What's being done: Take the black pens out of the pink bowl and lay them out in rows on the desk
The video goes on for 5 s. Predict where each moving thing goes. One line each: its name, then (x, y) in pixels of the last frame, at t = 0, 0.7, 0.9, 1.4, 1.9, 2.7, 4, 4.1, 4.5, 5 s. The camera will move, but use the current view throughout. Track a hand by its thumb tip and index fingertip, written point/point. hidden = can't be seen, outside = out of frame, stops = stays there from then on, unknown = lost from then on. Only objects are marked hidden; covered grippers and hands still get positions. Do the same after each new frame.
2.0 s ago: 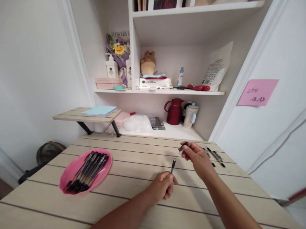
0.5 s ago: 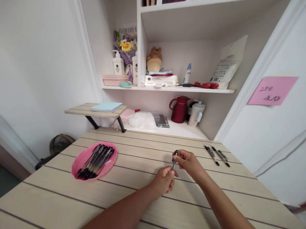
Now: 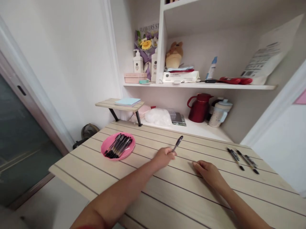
black gel pen: (236, 160) (236, 160) (236, 160) (234, 152) (193, 152) (199, 150) (204, 153) stops
left hand: (173, 155)/(175, 157) (123, 145)/(121, 144) (144, 144)/(144, 143) (195, 158)/(196, 161) (198, 151)/(198, 154) (200, 155)/(203, 160) (202, 158)/(205, 159) stops
right hand: (194, 163)/(197, 172) (193, 168)/(193, 171) (194, 165)/(194, 169) (238, 159)/(235, 161) (205, 158)/(205, 161) (238, 162)/(234, 158) (212, 144)/(212, 145) (212, 144)/(212, 146) (213, 144)/(210, 145) (209, 147)/(208, 148)

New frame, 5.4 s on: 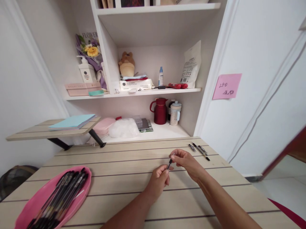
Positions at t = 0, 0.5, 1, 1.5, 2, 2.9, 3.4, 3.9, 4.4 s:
black gel pen: (169, 165) (169, 164) (169, 164) (168, 164) (168, 164) (165, 160) (167, 161) (168, 161) (166, 163)
clear and black pen cap: (192, 148) (192, 148) (192, 148) (192, 148) (192, 148) (186, 148) (177, 142) (172, 147) (170, 153)
right hand: (172, 157)/(172, 157) (172, 156)/(173, 157) (172, 156)/(171, 156) (172, 156)/(171, 156) (172, 157)/(174, 159) (188, 153)/(186, 151) (175, 145)/(175, 140) (171, 148)/(171, 146) (167, 155)/(167, 153)

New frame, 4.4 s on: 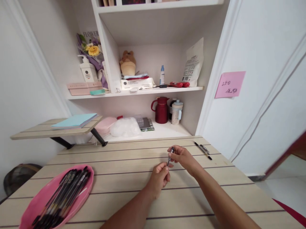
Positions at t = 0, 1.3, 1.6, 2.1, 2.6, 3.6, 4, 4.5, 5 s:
black gel pen: (168, 162) (168, 163) (167, 162) (159, 169) (83, 168) hidden hidden hidden hidden
clear and black pen cap: (172, 152) (171, 153) (170, 152) (164, 158) (89, 161) hidden hidden hidden hidden
black gel pen: (203, 151) (203, 151) (203, 151) (203, 151) (203, 151) (203, 151) (204, 151) (172, 162) (164, 163)
left hand: (169, 168)/(172, 167) (169, 168)/(172, 167) (168, 167)/(169, 168) (162, 172)/(161, 166) (81, 173)/(87, 166) unknown
right hand: (169, 154)/(169, 152) (167, 156)/(169, 156) (166, 155)/(168, 156) (177, 175)/(176, 176) (179, 186)/(176, 185) (179, 184)/(177, 185) (208, 156)/(210, 157) (182, 169)/(183, 173) (210, 151)/(214, 149)

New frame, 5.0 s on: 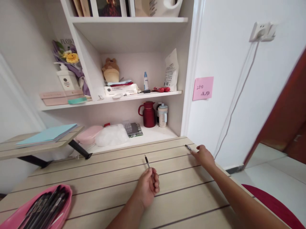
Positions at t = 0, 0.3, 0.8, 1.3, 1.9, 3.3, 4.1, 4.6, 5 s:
black gel pen: (150, 170) (153, 167) (163, 171) (164, 172) (164, 172) (165, 175) (164, 174) (164, 171) (161, 168)
left hand: (153, 169)/(154, 172) (155, 170)/(157, 176) (165, 180)/(167, 187) (166, 181)/(168, 188) (166, 180)/(168, 188) (167, 182)/(168, 190) (167, 182)/(168, 189) (166, 180)/(167, 187) (161, 176)/(165, 183)
right hand: (193, 151)/(197, 149) (193, 153)/(195, 150) (180, 157)/(180, 157) (169, 158)/(168, 158) (167, 162)/(168, 164) (167, 164)/(169, 167) (167, 164)/(167, 165) (172, 157)/(170, 154) (185, 151)/(186, 153)

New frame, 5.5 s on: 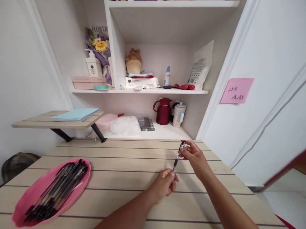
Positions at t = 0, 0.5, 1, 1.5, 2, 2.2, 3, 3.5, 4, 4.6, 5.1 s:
black gel pen: (175, 165) (174, 168) (173, 169) (167, 174) (93, 170) (60, 175) hidden hidden hidden hidden hidden
clear and black pen cap: (182, 147) (178, 156) (174, 159) (170, 167) (87, 169) (49, 176) hidden hidden hidden hidden hidden
left hand: (175, 172)/(177, 181) (175, 173)/(177, 182) (174, 174)/(176, 181) (169, 181)/(169, 186) (88, 183)/(94, 175) (56, 187)/(61, 184) (71, 195)/(76, 194) (110, 163)/(113, 153) (106, 154)/(103, 135) (104, 154)/(101, 132) (95, 160)/(91, 161)
right hand: (181, 149)/(182, 142) (176, 156)/(177, 154) (174, 161)/(172, 159) (182, 170)/(180, 171) (173, 202)/(174, 203) (173, 202)/(174, 203) (173, 201)/(174, 203) (160, 168)/(168, 173) (172, 151)/(185, 134) (176, 151)/(192, 134) (157, 173)/(165, 181)

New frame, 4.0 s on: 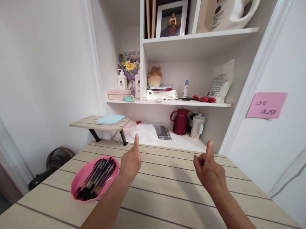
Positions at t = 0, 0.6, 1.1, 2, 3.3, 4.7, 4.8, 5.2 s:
pink bowl of black pens: (95, 178) (95, 178) (95, 178) (104, 176) (118, 170) stops
left hand: (136, 153)/(135, 137) (135, 153)/(135, 134) (130, 156)/(125, 157) (88, 173)/(94, 168) (132, 194)/(138, 192) (169, 163)/(171, 171) (166, 157)/(168, 166) (154, 143)/(154, 157)
right hand: (197, 158)/(210, 143) (201, 159)/(217, 144) (182, 177)/(189, 186) (185, 214)/(185, 213) (185, 212)/(187, 213) (189, 164)/(187, 171) (193, 159)/(189, 166) (204, 150)/(197, 159)

